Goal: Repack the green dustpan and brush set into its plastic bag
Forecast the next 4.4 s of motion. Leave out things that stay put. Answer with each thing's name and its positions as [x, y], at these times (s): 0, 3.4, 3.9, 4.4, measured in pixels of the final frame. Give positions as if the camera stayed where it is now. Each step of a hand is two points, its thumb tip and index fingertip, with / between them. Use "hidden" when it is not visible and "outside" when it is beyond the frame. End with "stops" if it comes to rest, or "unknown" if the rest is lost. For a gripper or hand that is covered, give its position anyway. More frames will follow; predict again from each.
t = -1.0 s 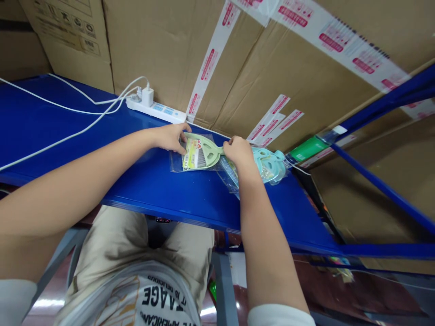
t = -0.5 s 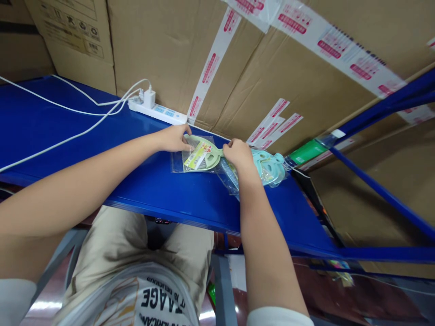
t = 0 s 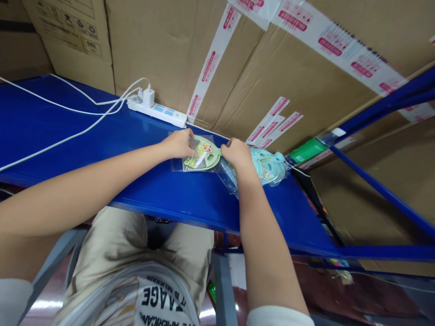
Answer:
left hand: [196, 158]/[194, 141] [191, 149]/[194, 138] stops

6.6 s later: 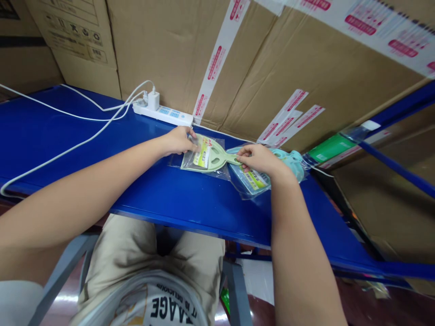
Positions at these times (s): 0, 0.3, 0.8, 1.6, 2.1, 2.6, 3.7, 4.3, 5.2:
green dustpan and brush set: [209, 157] [209, 157] [209, 156] [209, 155] [211, 155] [236, 168] [251, 166] [264, 161] [255, 163]
clear plastic bag with label: [199, 158] [199, 158] [199, 157] [198, 156] [200, 156] [227, 171] [244, 169] [260, 164] [247, 165]
left hand: [202, 153]/[197, 139] [200, 154]/[198, 140] [197, 153]/[200, 137] [184, 145]/[190, 139] [180, 151]/[187, 148] [182, 145]/[186, 143] [189, 144]/[191, 144] [191, 146]/[191, 146] unknown
right hand: [234, 161]/[234, 162] [234, 161]/[234, 161] [233, 161]/[235, 161] [236, 161]/[237, 161] [240, 163]/[238, 161] [265, 155]/[257, 154] [207, 159]/[209, 150] [224, 152]/[225, 147] [293, 131]/[276, 135]

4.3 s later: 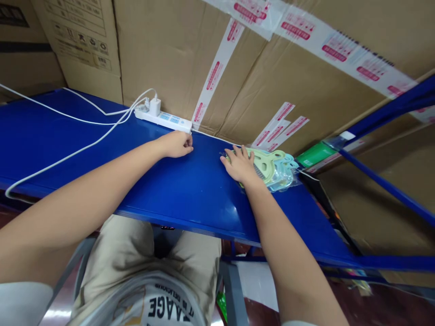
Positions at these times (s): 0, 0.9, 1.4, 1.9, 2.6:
green dustpan and brush set: [258, 166] [250, 167] stops
clear plastic bag with label: [254, 168] [243, 169] stops
right hand: [221, 157]/[222, 151] [283, 139]/[268, 142] [278, 139]/[264, 143] [277, 140]/[265, 143] [266, 153]/[269, 147]

